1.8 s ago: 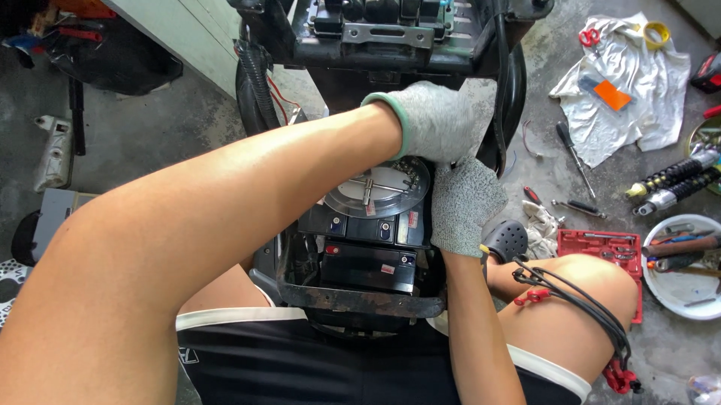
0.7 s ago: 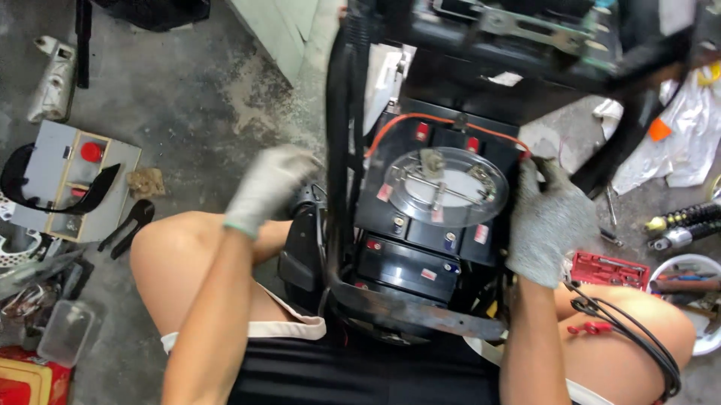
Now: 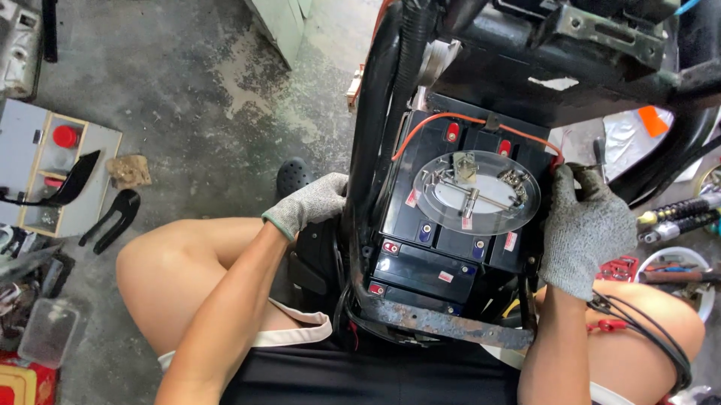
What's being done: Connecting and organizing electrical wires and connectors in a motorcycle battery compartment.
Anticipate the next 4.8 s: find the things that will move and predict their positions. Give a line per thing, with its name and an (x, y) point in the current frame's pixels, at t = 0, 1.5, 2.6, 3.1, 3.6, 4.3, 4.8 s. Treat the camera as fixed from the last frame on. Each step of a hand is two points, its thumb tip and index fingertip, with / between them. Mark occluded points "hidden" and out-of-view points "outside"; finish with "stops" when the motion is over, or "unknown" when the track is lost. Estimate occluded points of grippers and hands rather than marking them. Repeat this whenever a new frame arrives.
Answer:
left hand: (363, 209)/(370, 205) (378, 191)/(364, 163) (414, 71)/(375, 95) (436, 132)/(427, 131) (429, 90)/(424, 87) (433, 97)/(428, 99) (624, 159)/(632, 136)
right hand: (561, 169)/(574, 166) (562, 168)/(573, 170) (562, 168)/(573, 167) (560, 170)/(571, 169) (571, 172)/(577, 169) (571, 175)/(581, 169) (558, 186)/(573, 187)

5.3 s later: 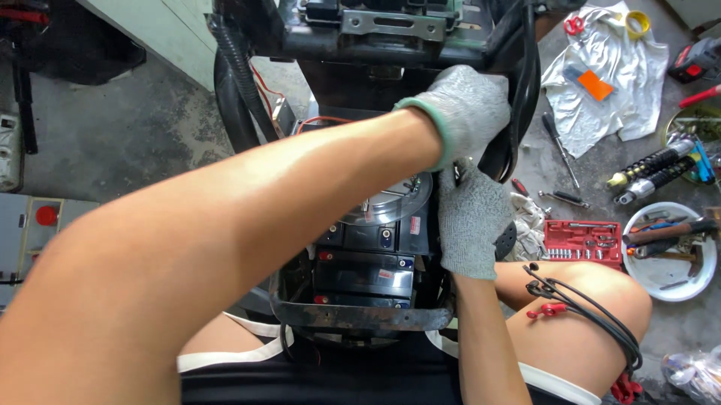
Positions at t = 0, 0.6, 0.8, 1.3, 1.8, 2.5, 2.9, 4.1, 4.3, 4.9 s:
orange battery wire with red terminal cap: (344, 119) hidden hidden hidden hidden hidden (332, 122) (346, 119) (315, 117) (357, 121)
left hand: (477, 126)/(483, 116) (457, 134)/(464, 129) (459, 140)/(465, 139) (461, 136)/(475, 120) (460, 143)/(476, 112) (445, 145)/(445, 144) (443, 147)/(446, 135) (403, 149)/(427, 148) (421, 146)/(435, 151) (351, 174)/(370, 144)
right hand: (442, 167)/(457, 171) (443, 160)/(457, 158) (443, 158)/(459, 169) (444, 165)/(461, 178) (443, 164)/(460, 173) (438, 175)/(450, 168) (443, 176)/(453, 165) (441, 175)/(452, 170) (439, 178)/(455, 167) (440, 185)/(454, 168)

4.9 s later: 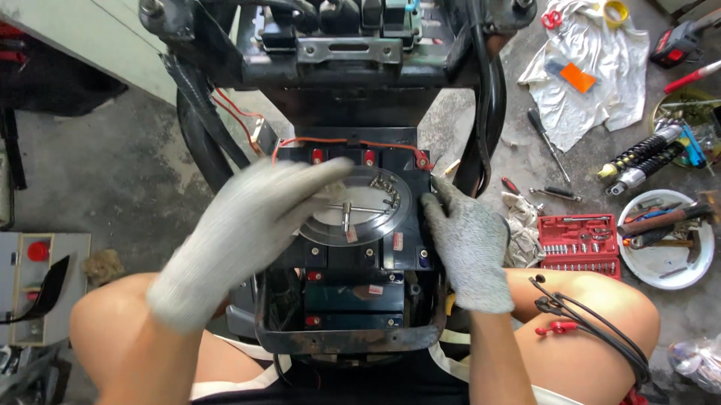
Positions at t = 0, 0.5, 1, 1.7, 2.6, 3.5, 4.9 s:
small metal hand tool: hidden (264, 228) (276, 219) (281, 209) (283, 239) (288, 221) hidden
clear round dish of screws: (354, 207) (354, 207) (354, 207) (354, 207) (351, 246) (355, 227) (361, 202)
left hand: (328, 201)/(344, 168) (276, 229)/(266, 223) (283, 221)/(277, 199) (289, 209)/(278, 210) (293, 241)/(279, 236) (295, 221)/(282, 217) (225, 320)/(229, 314)
right hand: (424, 197)/(438, 178) (400, 224)/(414, 192) (399, 228)/(416, 206) (420, 216)/(412, 217) (377, 352)/(372, 336) (373, 355)/(372, 339) outside

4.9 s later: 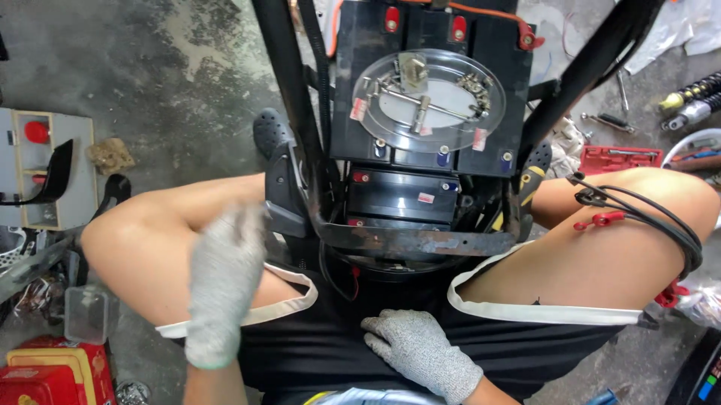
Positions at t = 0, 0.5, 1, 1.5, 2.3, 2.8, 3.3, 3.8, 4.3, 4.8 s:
black cable with black terminal cap: hidden hidden hidden hidden hidden hidden (357, 267) (421, 280) (415, 281) (416, 275)
small metal hand tool: hidden (360, 265) (362, 263) hidden hidden hidden hidden (466, 339) (449, 338) (445, 331)
left hand: (262, 221)/(265, 216) (362, 269)/(351, 279) (363, 269)/(353, 276) (306, 240)/(312, 238) (342, 83)/(341, 98) (221, 154)/(241, 154) (376, 372)/(375, 348) (452, 338)/(446, 315) (436, 340)/(436, 317) (436, 337)/(439, 306)
right hand: (367, 340)/(367, 326) (387, 272)/(391, 264) (368, 291)/(372, 267) (382, 251)/(387, 252) (386, 272)/(395, 251) (364, 263)/(367, 247) (372, 320)/(365, 306) (462, 339)/(460, 298) (461, 343)/(465, 294) (455, 333)/(452, 299)

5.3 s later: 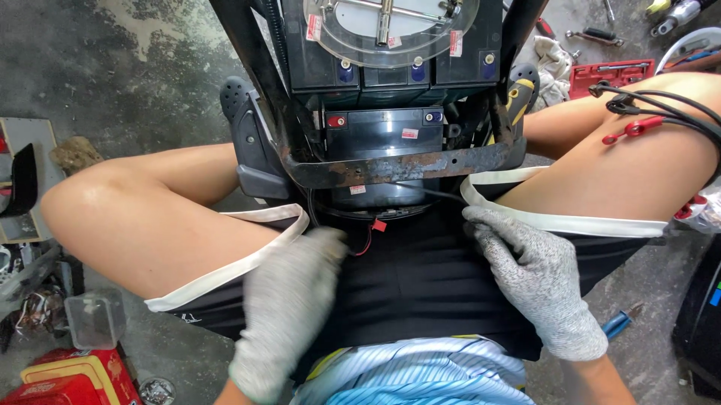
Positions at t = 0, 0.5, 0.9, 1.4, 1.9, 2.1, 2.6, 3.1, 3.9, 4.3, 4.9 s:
black cable with black terminal cap: (434, 192) (423, 202) (415, 209) (365, 250) (345, 295) (341, 312) (328, 278) (328, 258) (425, 196) (376, 283) (325, 300)
black cable with red connector: (317, 225) (315, 249) (323, 259) (345, 229) (343, 242) (338, 247) (326, 259) (311, 202) (246, 172) (340, 253) (344, 254)
small metal hand tool: (362, 237) (299, 208) (305, 197) (326, 198) (327, 183) (320, 177) (302, 163) (284, 149) (310, 182) (323, 198) (300, 203)
left hand: (346, 255)/(346, 245) (313, 208)/(300, 223) (309, 198)/(300, 198) (334, 202)/(343, 210) (328, 182)/(321, 188) (342, 185)/(341, 187) (311, 186)/(305, 192) (284, 150)/(274, 163) (257, 112)/(248, 123) (328, 202)/(323, 221) (320, 201)/(312, 217)
right hand: (477, 236)/(470, 210) (477, 217)/(481, 203) (480, 240)/(475, 195) (402, 313)/(398, 288) (359, 335)/(354, 296) (352, 343)/(354, 315) (347, 331)/(344, 296) (358, 332)/(353, 301) (495, 249)/(503, 228) (405, 322)/(391, 291) (344, 352)/(341, 318)

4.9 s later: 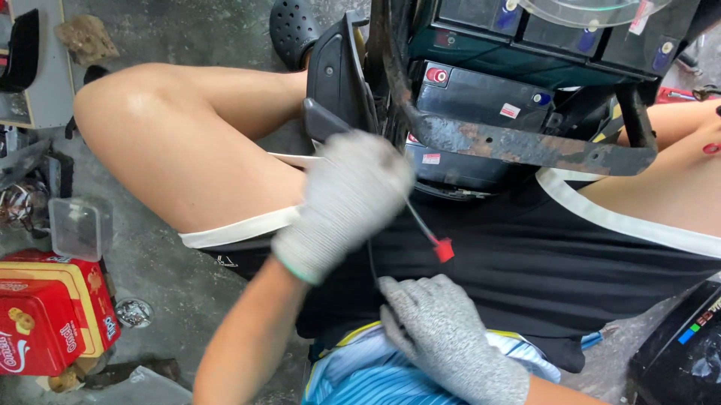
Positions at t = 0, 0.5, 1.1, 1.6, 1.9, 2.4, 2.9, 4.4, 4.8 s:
black cable with black terminal cap: (372, 259) (458, 210) (486, 183) (503, 176) (513, 172) hidden hidden hidden hidden
black cable with red connector: (415, 216) (388, 201) (346, 183) (343, 166) (332, 74) (337, 123) (338, 138) (354, 143) (349, 132)
small metal hand tool: (377, 149) (355, 148) (337, 120) hidden hidden hidden hidden hidden (450, 100)
left hand: (401, 151)/(383, 168) (370, 150)/(357, 160) (343, 137)/(332, 139) (416, 159)/(401, 163) (403, 99)/(399, 98) (403, 125)/(398, 125) (408, 141)/(402, 138) (446, 134)/(440, 113) (444, 119)/(445, 94)
right hand: (384, 317)/(386, 281) (504, 279)/(499, 253) (553, 210)/(563, 190) (561, 188)/(578, 187) (563, 194)/(575, 185) (567, 190)/(592, 181) (568, 173)/(581, 173) (558, 193)/(568, 187) (567, 189)/(575, 186)

